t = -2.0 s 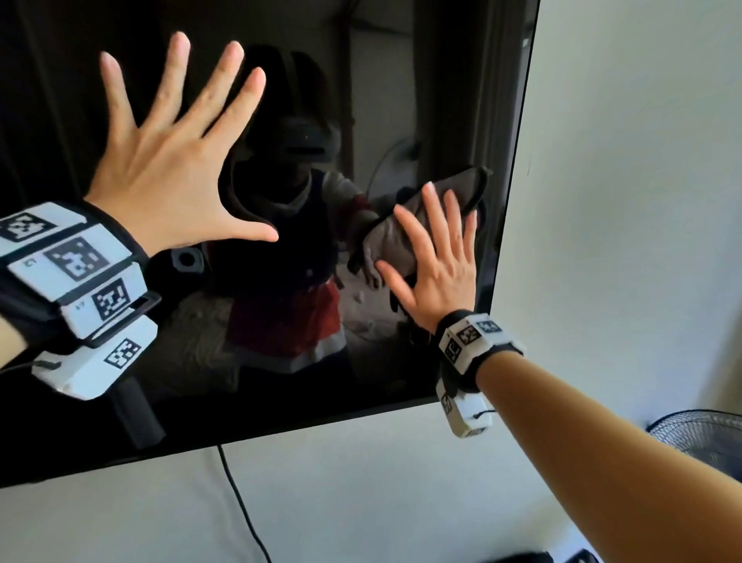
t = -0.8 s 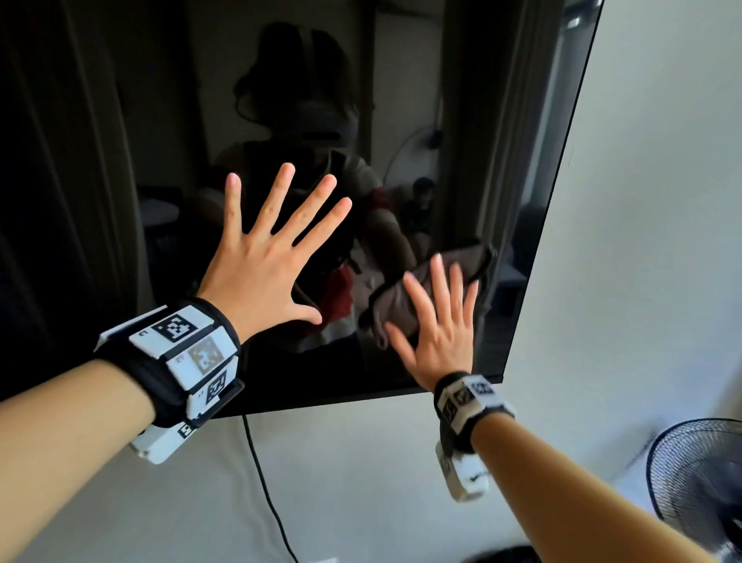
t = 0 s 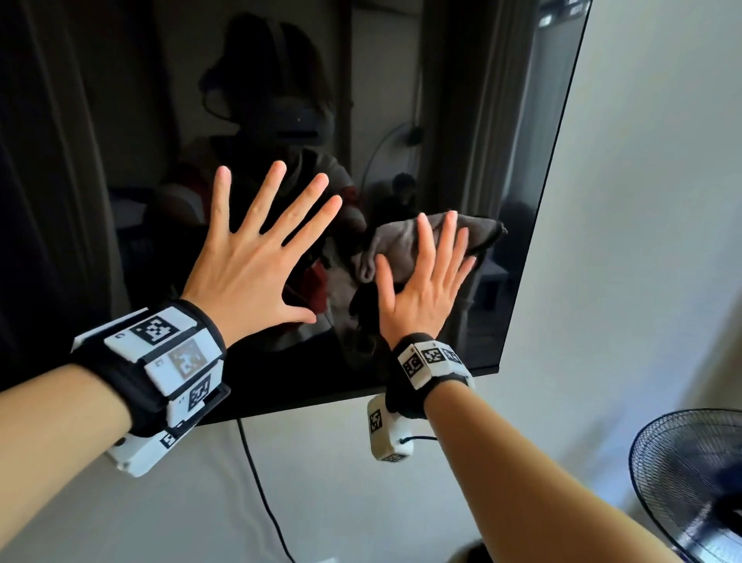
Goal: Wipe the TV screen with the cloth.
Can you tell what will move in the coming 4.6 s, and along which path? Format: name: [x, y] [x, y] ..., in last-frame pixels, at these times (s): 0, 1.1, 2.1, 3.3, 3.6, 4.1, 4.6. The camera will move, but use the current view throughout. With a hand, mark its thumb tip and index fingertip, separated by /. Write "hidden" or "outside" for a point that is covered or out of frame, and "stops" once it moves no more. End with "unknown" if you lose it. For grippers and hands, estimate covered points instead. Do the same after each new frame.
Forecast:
gray cloth with black trim: [427, 250] [351, 271] [189, 140] [55, 133] [66, 356] [38, 331] outside
left hand: [309, 318]/[327, 197] [221, 362]/[231, 237] [72, 391]/[64, 244] outside outside outside outside
right hand: [379, 257]/[422, 221] [299, 292]/[345, 253] [118, 173]/[176, 116] outside/[52, 105] [20, 382]/[46, 320] outside/[19, 306] outside

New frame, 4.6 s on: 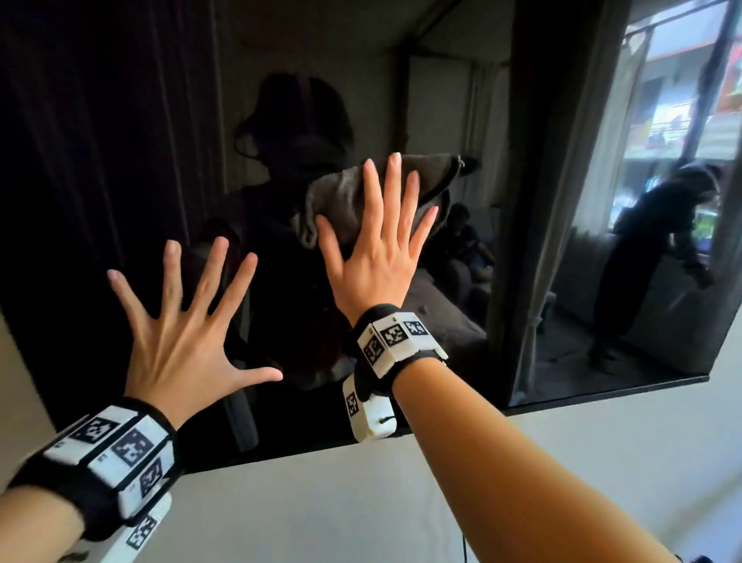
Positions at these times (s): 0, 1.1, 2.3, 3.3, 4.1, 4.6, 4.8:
gray cloth with black trim: [378, 200] [347, 259] [268, 340] [219, 343] [221, 385] [279, 375] [344, 369]
left hand: [286, 372]/[250, 260] [268, 381]/[241, 261] [153, 433]/[112, 307] [130, 438]/[90, 313] [150, 451]/[101, 324] [216, 454]/[138, 335] [218, 456]/[139, 337]
right hand: [321, 218]/[373, 169] [298, 296]/[339, 245] [213, 342]/[264, 297] [171, 354]/[204, 302] [189, 415]/[184, 364] [249, 415]/[236, 365] [319, 406]/[306, 358]

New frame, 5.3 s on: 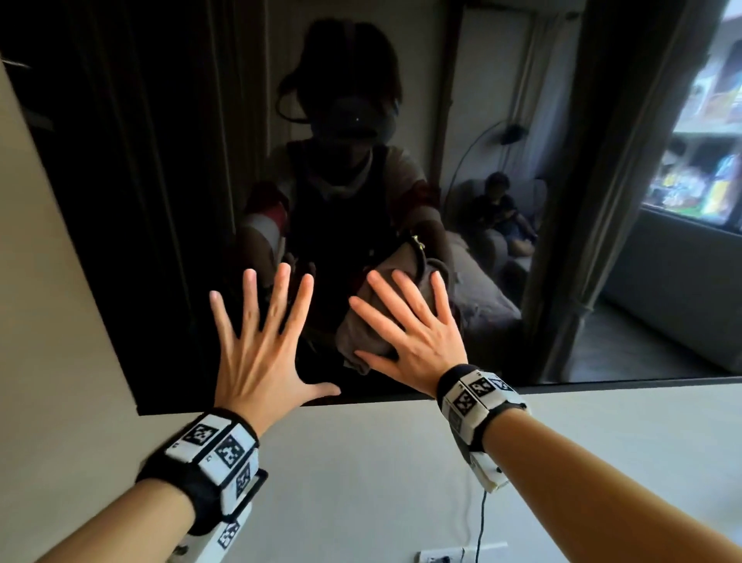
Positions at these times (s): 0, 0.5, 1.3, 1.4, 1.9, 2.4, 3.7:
gray cloth with black trim: [393, 308] [448, 305] [624, 316] [621, 315] [676, 317] [736, 309] hidden
left hand: [335, 401]/[310, 278] [376, 378]/[327, 272] [482, 371]/[439, 271] [481, 372]/[440, 272] [515, 389]/[488, 294] [619, 371]/[608, 271] unknown
right hand: [364, 341]/[363, 289] [418, 341]/[412, 291] [585, 348]/[594, 300] [575, 347]/[586, 298] [641, 349]/[649, 299] [687, 343]/[697, 296] unknown

